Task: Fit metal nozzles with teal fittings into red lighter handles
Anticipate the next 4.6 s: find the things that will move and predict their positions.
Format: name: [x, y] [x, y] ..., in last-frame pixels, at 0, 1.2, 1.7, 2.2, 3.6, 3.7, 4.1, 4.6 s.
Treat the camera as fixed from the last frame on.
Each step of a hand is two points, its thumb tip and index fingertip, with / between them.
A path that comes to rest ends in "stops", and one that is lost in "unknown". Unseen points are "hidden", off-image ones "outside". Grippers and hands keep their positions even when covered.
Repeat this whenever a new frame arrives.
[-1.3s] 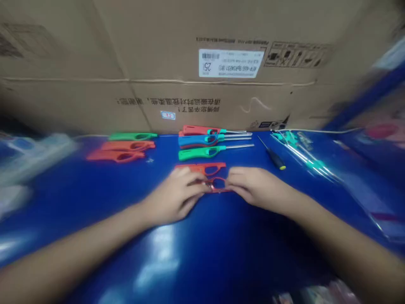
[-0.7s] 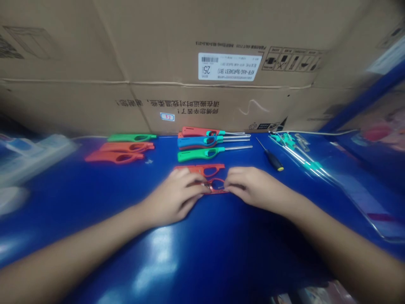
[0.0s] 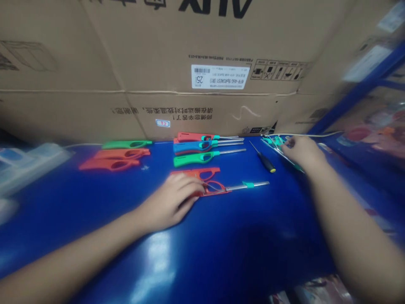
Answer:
teal plastic trigger: [289, 142] [212, 183] [208, 183] [206, 189] [212, 185] stops
right hand: [281, 148]/[284, 147] [222, 185]/[222, 189] [215, 188]/[217, 191] [215, 194]/[216, 197] [227, 188]/[221, 190] [228, 187]/[221, 189] [225, 189]/[221, 190] [229, 190]/[222, 191]

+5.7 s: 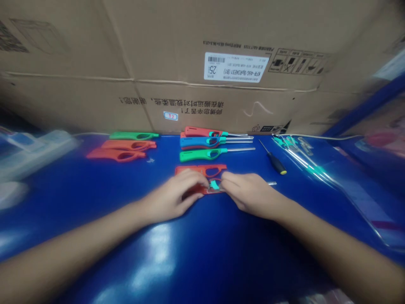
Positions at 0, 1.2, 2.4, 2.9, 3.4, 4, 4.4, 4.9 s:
left hand: [201, 195]/[209, 191] [200, 194]/[207, 189] [201, 194]/[218, 185] stops

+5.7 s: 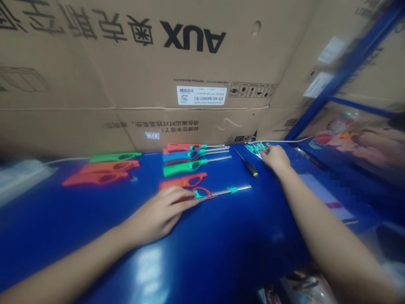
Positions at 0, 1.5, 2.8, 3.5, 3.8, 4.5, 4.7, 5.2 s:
red lighter handle half with metal nozzle: [194, 197] [186, 200] [189, 200] stops
small piezo igniter: [264, 151] hidden [190, 196] [192, 197] [191, 197] [192, 199] [192, 200] [193, 196]
right hand: [262, 152]/[263, 154] [199, 200]/[200, 200] [198, 197]/[198, 198] [197, 198]/[197, 200] [198, 198]/[198, 201] [196, 198]/[198, 201] [195, 199]/[198, 202] [194, 197]/[198, 198]

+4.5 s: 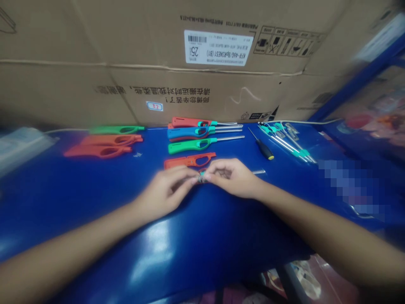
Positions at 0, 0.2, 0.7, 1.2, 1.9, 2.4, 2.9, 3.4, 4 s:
right hand: [204, 178]/[205, 181] [202, 179]/[205, 182] [201, 178]/[205, 178] [201, 177]/[203, 178] [202, 176]/[202, 175] [200, 178]/[203, 181] [211, 181]/[204, 176] [215, 182]/[204, 175] [216, 179]/[203, 177]

